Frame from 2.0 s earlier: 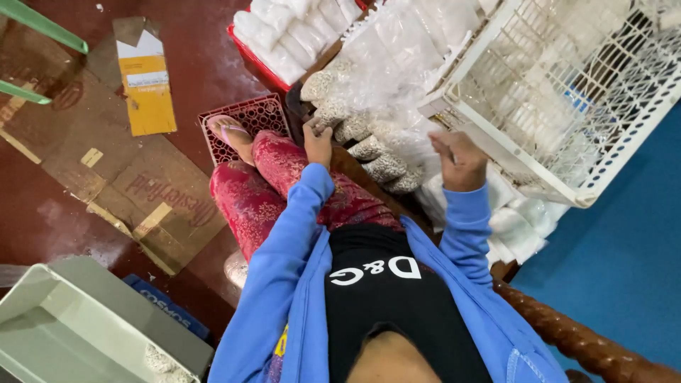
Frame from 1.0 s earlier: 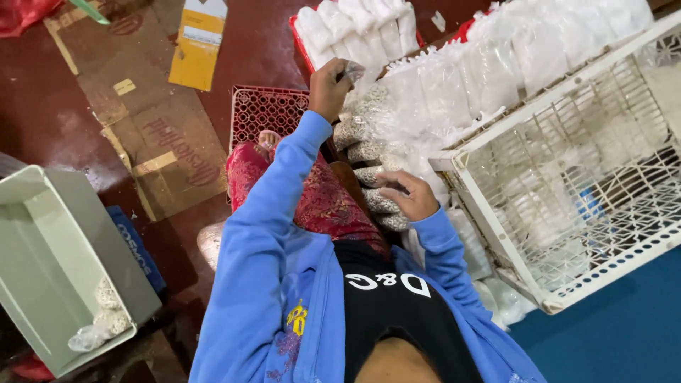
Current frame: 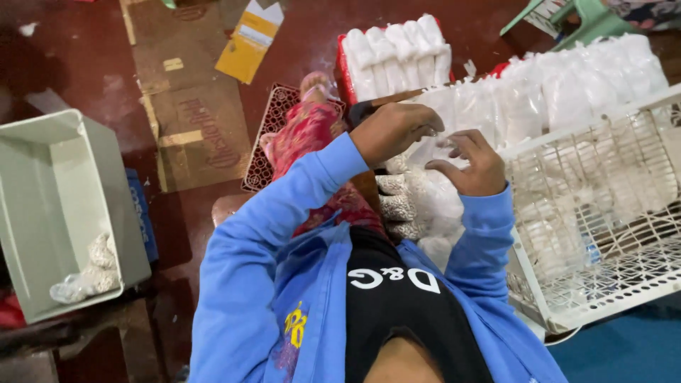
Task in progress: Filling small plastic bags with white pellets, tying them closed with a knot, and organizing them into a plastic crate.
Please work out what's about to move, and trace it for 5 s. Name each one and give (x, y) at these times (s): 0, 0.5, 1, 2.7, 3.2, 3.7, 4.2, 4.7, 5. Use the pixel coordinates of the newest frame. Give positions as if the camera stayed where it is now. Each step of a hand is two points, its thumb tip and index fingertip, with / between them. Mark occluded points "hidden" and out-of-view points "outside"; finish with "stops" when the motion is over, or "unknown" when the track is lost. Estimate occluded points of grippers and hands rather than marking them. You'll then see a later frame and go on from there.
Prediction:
clear plastic bag of white pellets: (424, 149) (422, 136) (401, 139) (393, 144) (393, 142) (398, 139) (399, 143) (392, 137) (384, 145)
left hand: (438, 129)/(442, 128) (429, 112)/(427, 109) (401, 113)/(389, 107) (399, 112)/(427, 117) (404, 157)/(426, 113) (400, 179)/(407, 131) (396, 177)/(407, 122) (425, 122)/(423, 122) (416, 110)/(404, 123)
right hand: (424, 164)/(440, 144) (465, 117)/(472, 124) (437, 106)/(443, 112) unknown

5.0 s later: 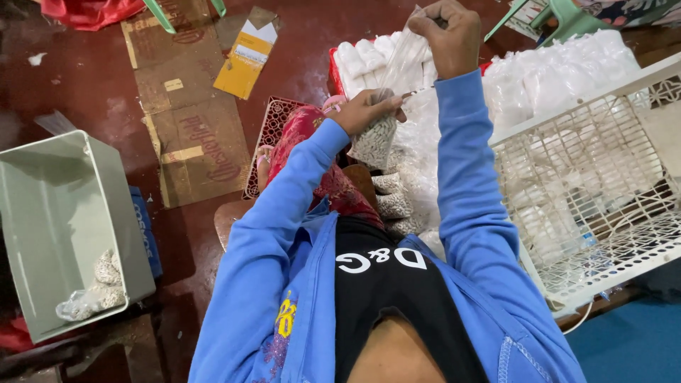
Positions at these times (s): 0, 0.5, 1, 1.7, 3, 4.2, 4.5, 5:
clear plastic bag of white pellets: (376, 136) (372, 137) (373, 140) (368, 111) (341, 125) (350, 152) (359, 154) (372, 166)
left hand: (402, 100)/(393, 115) (385, 95)/(387, 116) (397, 120)/(387, 126) (377, 100)/(370, 98) (338, 93)/(335, 92) (351, 115)/(351, 115) (369, 126)/(370, 121) (383, 144)/(382, 141)
right hand: (410, 19)/(416, 22) (446, 29)/(431, 36) (418, 61)/(424, 61) (443, 88)/(448, 89) (367, 85)/(373, 82) (363, 108)/(366, 94) (365, 125)/(373, 123) (385, 145)/(389, 138)

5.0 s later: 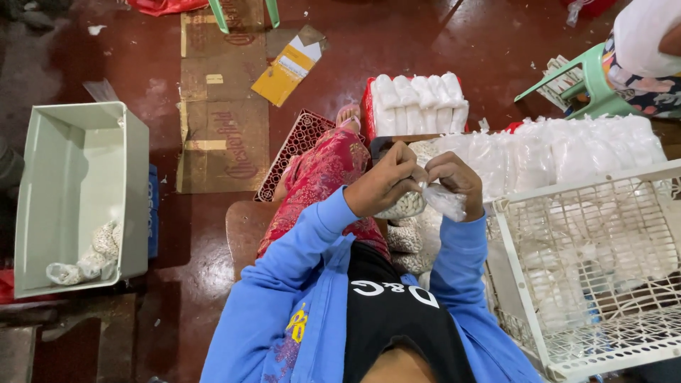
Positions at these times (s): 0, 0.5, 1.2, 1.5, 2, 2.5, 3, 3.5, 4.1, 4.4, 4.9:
clear plastic bag of white pellets: (405, 202) (418, 195) (402, 204) (404, 205) (408, 205) (412, 196) (413, 196) (418, 206) (412, 195) (441, 218) (396, 148)
left hand: (422, 185)/(421, 181) (424, 173)/(422, 172) (416, 169)/(417, 158) (422, 174)/(423, 164) (421, 171)/(425, 167) (419, 169)/(422, 166) (418, 166)/(421, 162) (435, 188)/(437, 189) (430, 195)/(424, 187) (491, 187)/(479, 183) (411, 133)/(405, 133)
right hand: (421, 184)/(426, 179) (427, 172)/(431, 178) (428, 168)/(428, 162) (428, 172)/(428, 170) (432, 170)/(431, 170) (434, 162)/(428, 166) (427, 174)/(432, 156) (459, 146)/(458, 154) (494, 167)/(493, 172) (483, 166)/(481, 169) (429, 150)/(432, 155)

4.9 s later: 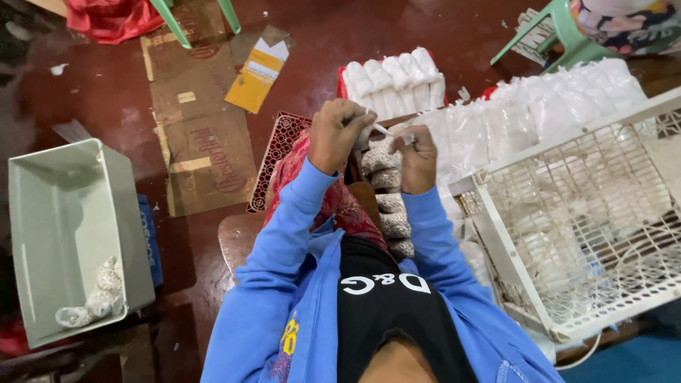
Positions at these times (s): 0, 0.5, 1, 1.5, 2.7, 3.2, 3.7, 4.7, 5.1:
clear plastic bag of white pellets: (364, 136) (380, 155) (382, 155) (376, 177) (382, 189) (387, 183) (392, 178) (380, 189) (377, 188)
left hand: (376, 119)/(370, 119) (385, 147)/(377, 142) (376, 150)/(376, 149) (381, 166)/(381, 163) (390, 166)/(389, 161) (394, 170)/(393, 164) (395, 154)/(397, 148) (390, 162)/(393, 146) (391, 160)/(395, 152)
right hand: (396, 133)/(400, 138) (399, 132)/(403, 135) (377, 147)/(394, 118) (388, 162)/(399, 144) (395, 169)/(410, 153) (397, 172)/(414, 160) (397, 156)/(419, 158) (394, 153)/(392, 157) (393, 162)/(396, 164)

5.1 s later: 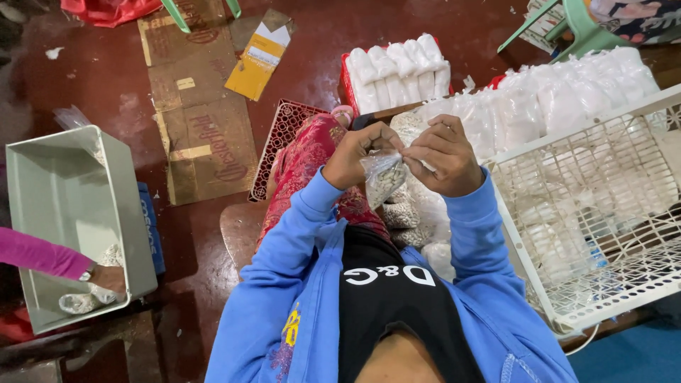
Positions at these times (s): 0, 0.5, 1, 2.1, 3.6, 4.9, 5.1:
clear plastic bag of white pellets: (384, 179) (388, 171) (395, 174) (385, 174) (395, 144) (389, 136) (376, 144)
left hand: (399, 150)/(403, 142) (398, 143)/(398, 140) (403, 149)/(403, 147) (398, 144)/(402, 138) (414, 171)/(396, 125) (354, 118)/(378, 120) (379, 133)/(382, 124)
right hand: (401, 152)/(404, 155) (408, 139)/(403, 135) (411, 142)/(409, 142) (403, 136)/(405, 135) (414, 117)/(416, 112) (401, 150)/(412, 133) (407, 166)/(385, 164)

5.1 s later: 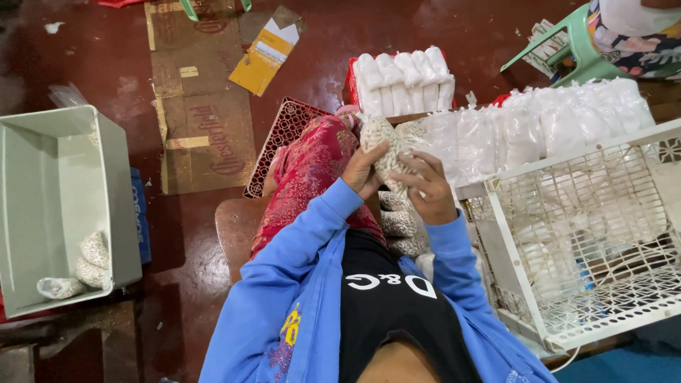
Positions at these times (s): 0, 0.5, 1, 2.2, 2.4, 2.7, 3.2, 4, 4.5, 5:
clear plastic bag of white pellets: (384, 152) (392, 164) (397, 178) (392, 203) (392, 202) (390, 201) (394, 195) (398, 169) (404, 164) (400, 174)
left hand: (388, 141)/(390, 132) (405, 162)/(396, 132) (400, 163)/(399, 140) (410, 168)/(422, 167) (410, 168)/(420, 166) (411, 169)/(420, 168) (400, 154)/(402, 158) (403, 164)/(388, 138) (378, 139)/(387, 139) (416, 170)/(402, 143)
right hand: (414, 177)/(393, 173) (398, 182)/(413, 160) (432, 153)/(434, 140) (419, 164)/(422, 161) (420, 159)/(422, 160) (420, 155)/(421, 156) (415, 159)/(418, 156) (409, 191)/(413, 163) (417, 180)/(425, 169) (420, 189)/(435, 166)

